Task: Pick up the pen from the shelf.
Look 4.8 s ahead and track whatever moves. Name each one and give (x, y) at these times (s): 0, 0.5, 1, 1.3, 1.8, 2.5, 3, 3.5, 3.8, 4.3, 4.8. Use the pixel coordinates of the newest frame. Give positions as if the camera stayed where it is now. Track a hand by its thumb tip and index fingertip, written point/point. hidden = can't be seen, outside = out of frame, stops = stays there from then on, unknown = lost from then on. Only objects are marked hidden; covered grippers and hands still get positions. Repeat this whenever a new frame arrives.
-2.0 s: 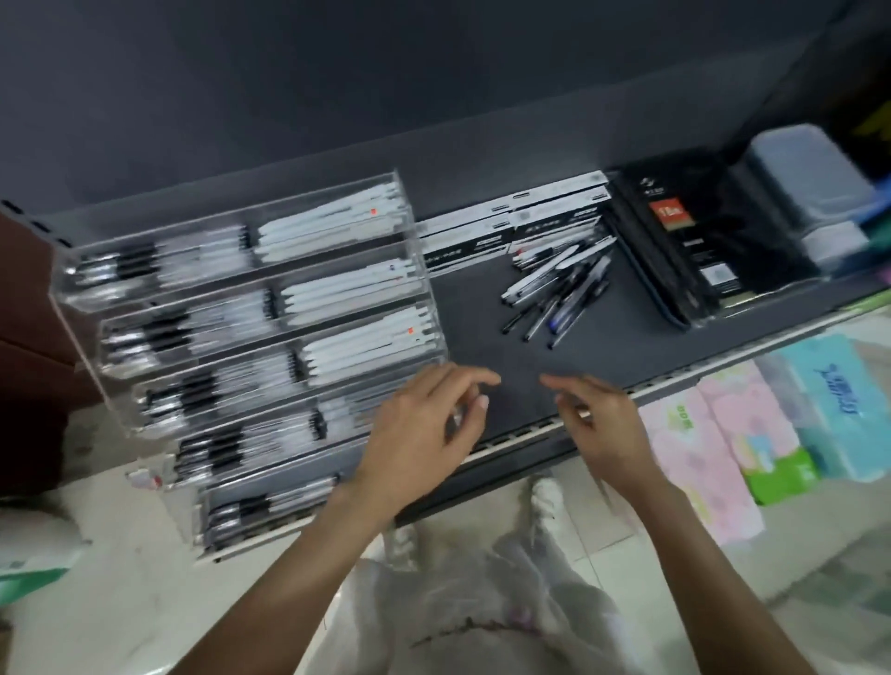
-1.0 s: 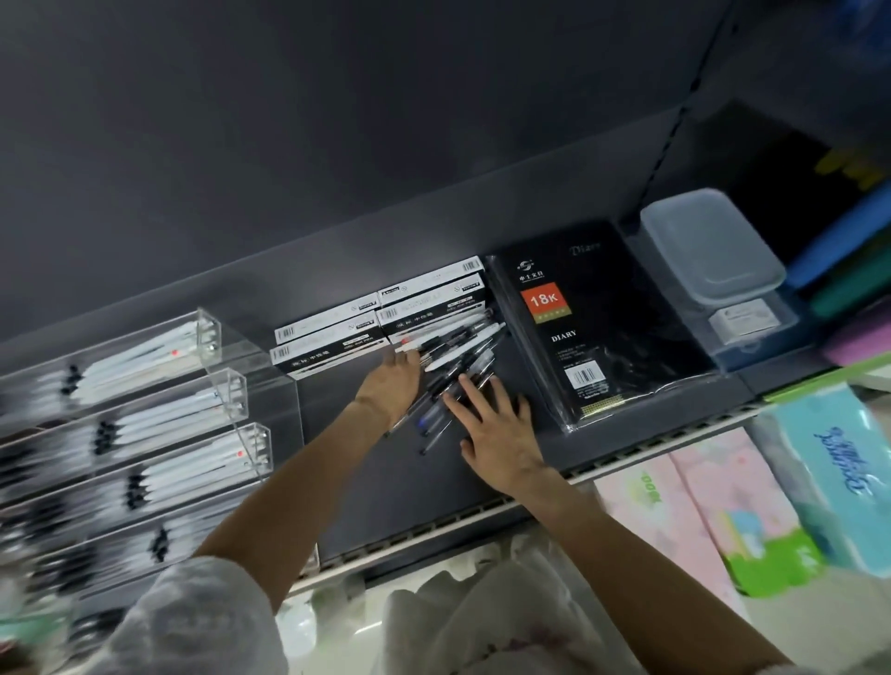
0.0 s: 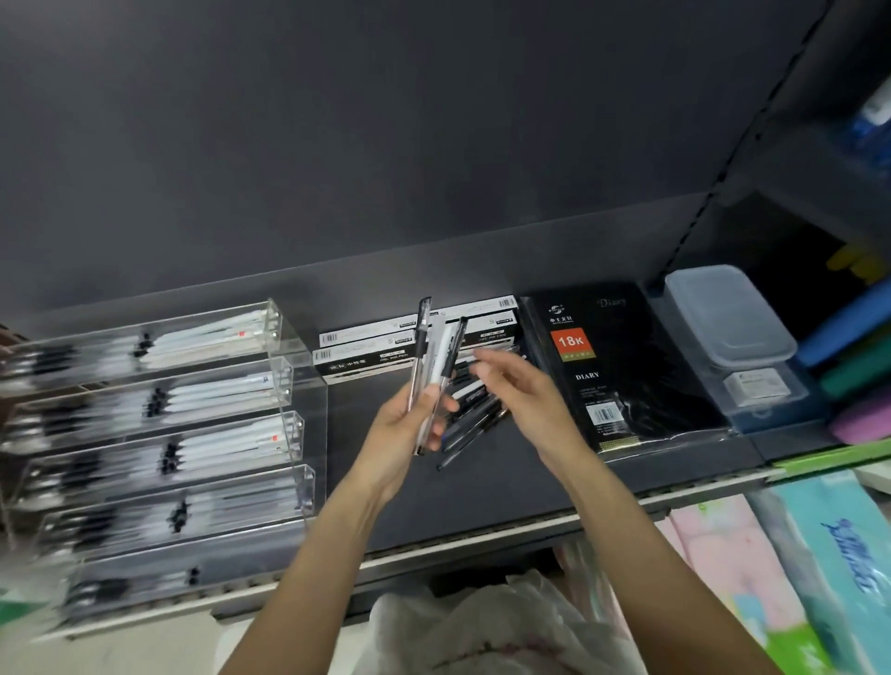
black-capped clear gel pen: (443, 381) (440, 413) (423, 421) (409, 430) (312, 507) (15, 564) (2, 565) (105, 536) (134, 576) (133, 588) hidden
white retractable pen: (439, 365) (428, 391) (404, 409) (385, 418) (277, 523) outside outside outside outside outside outside
frosted translucent pen: (430, 362) (425, 387) (409, 409) (388, 417) (284, 515) outside outside outside outside outside (37, 581)
black-capped clear gel pen: (419, 358) (416, 382) (398, 412) (377, 422) (271, 525) outside outside outside outside outside (16, 595)
left hand: (436, 385)/(452, 378) (435, 415)/(450, 419) (422, 441)/(447, 424) (405, 447)/(426, 426) (338, 529)/(364, 526) (45, 558)/(93, 534) (9, 572)/(47, 548) outside/(10, 596) outside/(3, 626) outside/(38, 600) (60, 587)/(101, 544)
right hand: (475, 368)/(468, 353) (436, 378)/(433, 368) (401, 380)/(403, 377) (393, 383)/(385, 367) (282, 530)/(287, 535) (44, 582)/(67, 545) (36, 593)/(19, 589) (151, 547)/(141, 536) (178, 572)/(169, 559) (188, 575)/(171, 566) (92, 582)/(86, 571)

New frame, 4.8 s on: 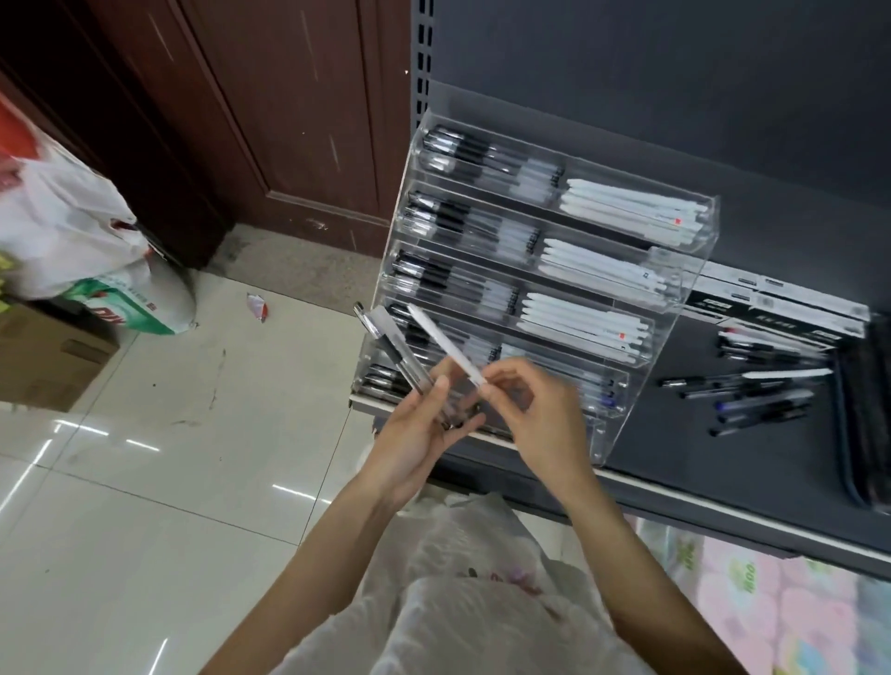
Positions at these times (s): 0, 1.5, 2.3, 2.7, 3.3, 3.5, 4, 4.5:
frosted translucent pen: (412, 358) (449, 348) (466, 417) (577, 361) (550, 368) stops
black-capped clear gel pen: (398, 362) (439, 356) (444, 419) (457, 399) (461, 397) (463, 392) (435, 385) (434, 385)
left hand: (447, 377)/(465, 353) (473, 386)/(491, 407) (425, 408)/(430, 389) (399, 376)/(404, 369) (414, 378)/(419, 374) (416, 377)/(421, 368) (424, 408)/(429, 385) (435, 399)/(420, 381)
right hand: (480, 388)/(479, 376) (435, 358)/(438, 335) (461, 423)/(458, 410) (579, 368)/(574, 357) (540, 376)/(534, 363) (501, 407)/(496, 389) (488, 414)/(481, 387) (474, 408)/(472, 390)

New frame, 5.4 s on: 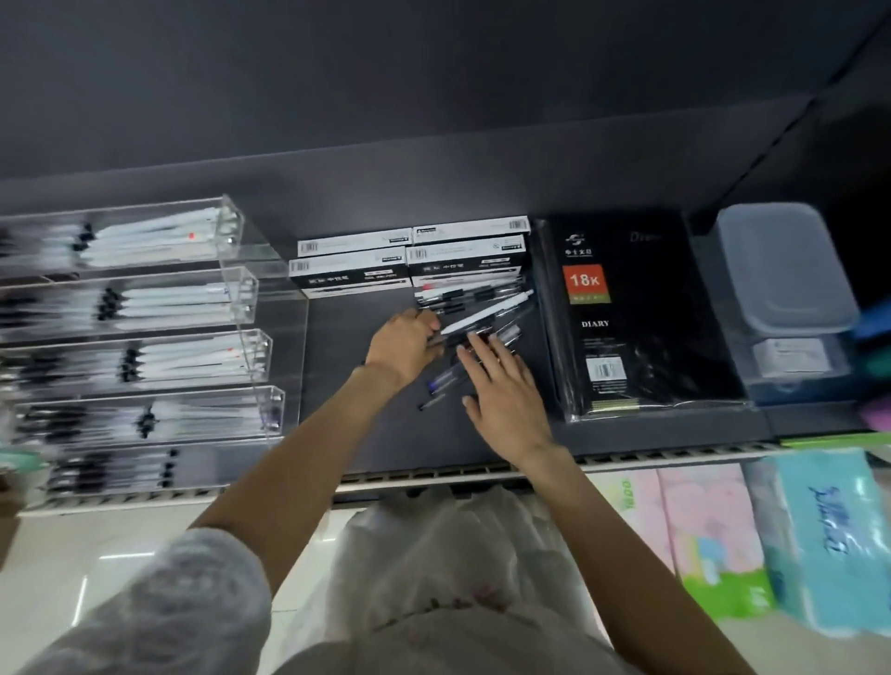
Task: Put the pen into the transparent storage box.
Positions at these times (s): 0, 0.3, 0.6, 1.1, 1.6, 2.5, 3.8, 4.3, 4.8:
black-capped clear gel pen: hidden hidden (461, 323) (407, 300) (420, 365) (361, 348) (79, 456) (112, 468) hidden
black-capped clear gel pen: hidden hidden hidden (401, 365) (413, 395) (360, 367) (64, 489) outside outside
black gel pen: hidden hidden hidden (389, 421) (410, 448) (464, 368) (49, 497) outside outside
left hand: (438, 344)/(433, 323) (422, 352)/(414, 342) (420, 355)/(406, 357) (416, 357)/(451, 342) (441, 394)/(470, 374) (381, 352)/(391, 328) (79, 469)/(113, 455) outside/(16, 493) outside/(29, 487)
right hand: (467, 392)/(464, 341) (469, 397)/(469, 348) (469, 399)/(469, 351) (471, 317)/(480, 269) (427, 329)/(409, 303) (458, 339)/(457, 342) (132, 462)/(129, 459) (154, 467)/(138, 472) (31, 517)/(44, 504)

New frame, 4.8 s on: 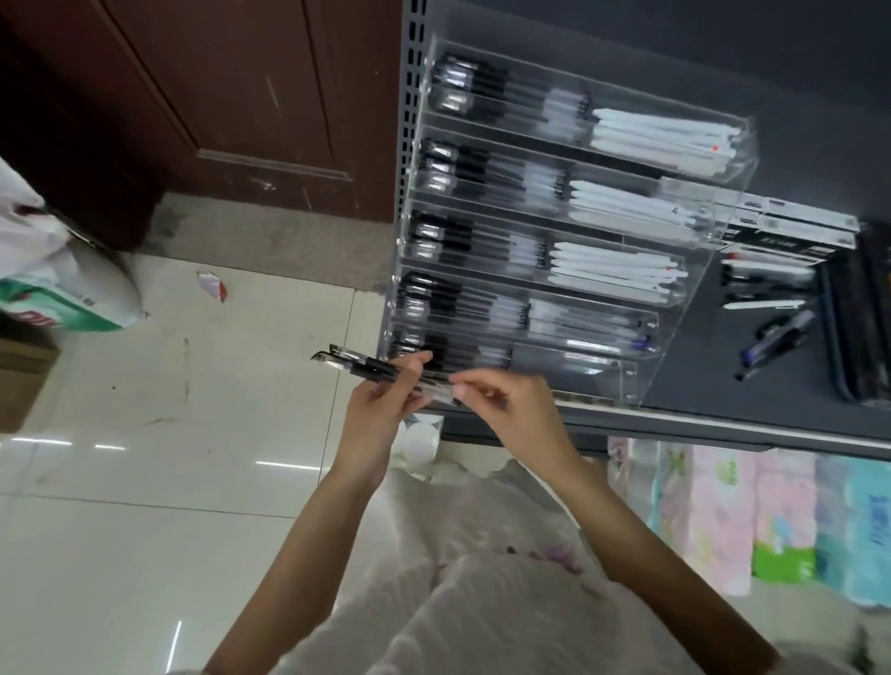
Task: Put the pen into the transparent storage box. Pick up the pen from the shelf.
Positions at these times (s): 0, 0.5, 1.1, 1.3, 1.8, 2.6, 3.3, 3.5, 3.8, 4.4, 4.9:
black-capped clear gel pen: (394, 370) (476, 354) (450, 352) hidden hidden hidden hidden hidden hidden hidden hidden
black gel pen: (379, 377) (382, 390) (399, 389) (408, 382) (473, 362) hidden hidden hidden hidden hidden hidden
frosted translucent pen: hidden hidden hidden hidden hidden hidden hidden hidden (772, 285) (774, 283) (843, 269)
translucent red pen: hidden hidden hidden hidden hidden hidden hidden (786, 270) (771, 277) (774, 276) (837, 269)
white retractable pen: hidden hidden hidden hidden hidden hidden hidden hidden hidden (771, 273) (832, 266)
left hand: (416, 362)/(430, 354) (414, 377)/(410, 369) (430, 377)/(426, 373) (433, 374)/(433, 370) (388, 364)/(380, 355) (551, 372)/(561, 357) (777, 280)/(775, 257) (765, 275)/(764, 253) (756, 289)/(746, 266) (762, 288)/(748, 270) (833, 283)/(837, 301)
right hand: (456, 385)/(451, 375) (525, 369)/(524, 362) (490, 370)/(477, 355) (477, 362)/(469, 350) (515, 375)/(513, 368) (612, 379)/(596, 361) (775, 358)/(782, 325) (776, 346)/(778, 313) (785, 350)/(767, 323) (803, 346)/(775, 314) (785, 341)/(793, 306)

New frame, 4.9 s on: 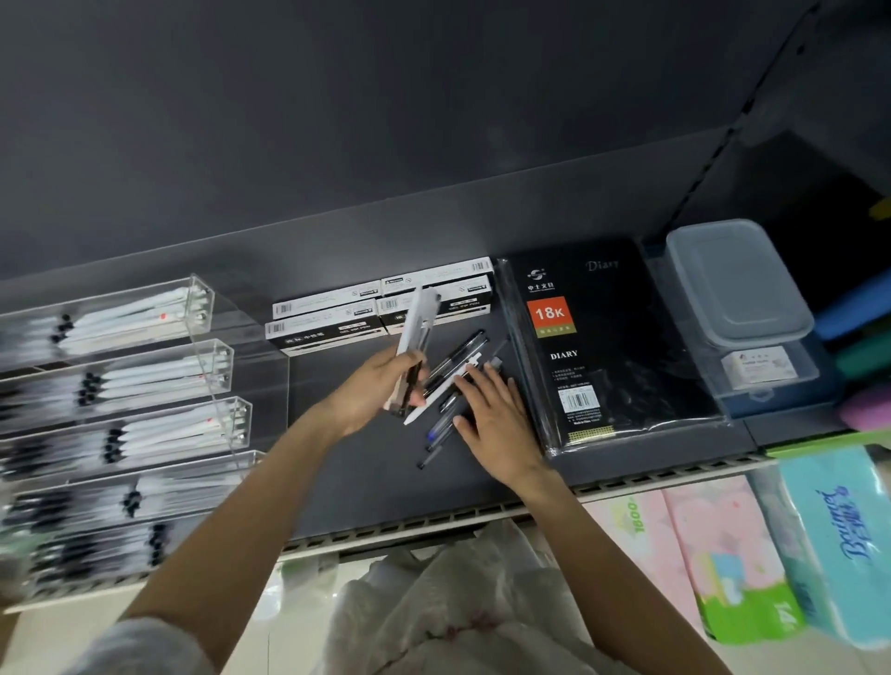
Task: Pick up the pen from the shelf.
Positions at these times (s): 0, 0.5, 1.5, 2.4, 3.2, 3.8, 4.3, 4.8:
black-capped clear gel pen: (412, 365) (379, 434) (260, 486) (273, 471) (315, 357) (314, 381) (165, 533) (63, 558)
frosted translucent pen: (420, 338) (373, 397) (259, 404) (263, 437) (313, 362) (309, 386) (165, 548) outside
translucent red pen: (414, 341) (355, 397) (203, 464) (212, 443) (279, 378) (273, 400) (138, 573) outside
white retractable pen: (405, 341) (351, 400) (226, 470) (243, 444) (306, 389) (308, 411) (201, 560) outside
left hand: (422, 353)/(429, 371) (371, 423)/(396, 416) (250, 492)/(278, 477) (258, 462)/(287, 452) (328, 389)/(346, 363) (329, 397)/(346, 376) (188, 532)/(218, 522) outside
right hand: (457, 408)/(457, 368) (374, 353)/(367, 320) (249, 365)/(243, 339) (268, 400)/(264, 359) (331, 419)/(322, 400) (352, 412)/(348, 404) (224, 515)/(218, 514) (111, 546)/(111, 539)

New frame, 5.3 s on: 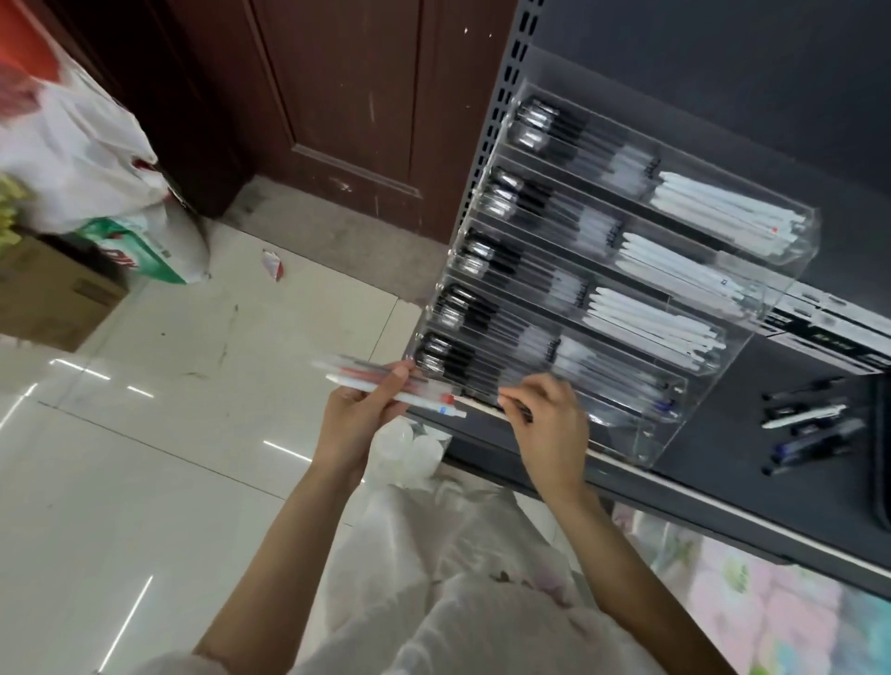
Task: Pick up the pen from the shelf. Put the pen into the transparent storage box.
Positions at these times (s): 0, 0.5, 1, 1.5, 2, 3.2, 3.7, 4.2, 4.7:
frosted translucent pen: (383, 374) (434, 380) (616, 370) (618, 363) hidden hidden hidden hidden hidden
translucent red pen: (387, 383) (427, 385) (502, 361) (513, 367) (628, 359) (617, 385) stops
white retractable pen: (395, 395) (443, 405) (528, 378) (540, 384) (531, 388) (536, 399) (671, 315) (668, 316) (702, 319)
left hand: (404, 367)/(413, 365) (453, 374)/(460, 371) (532, 358)/(541, 355) (545, 361)/(549, 361) (535, 363)/(539, 361) (539, 372)/(543, 372) (590, 310)/(596, 273) (603, 324)/(618, 310) (668, 334)/(668, 325)
right hand: (501, 403)/(504, 394) (498, 390)/(489, 379) (657, 401)/(660, 395) (597, 383)/(594, 373) (675, 387)/(674, 379) (589, 406)/(579, 390) (722, 346)/(720, 335) (697, 363)/(685, 347) (795, 436)/(782, 406)

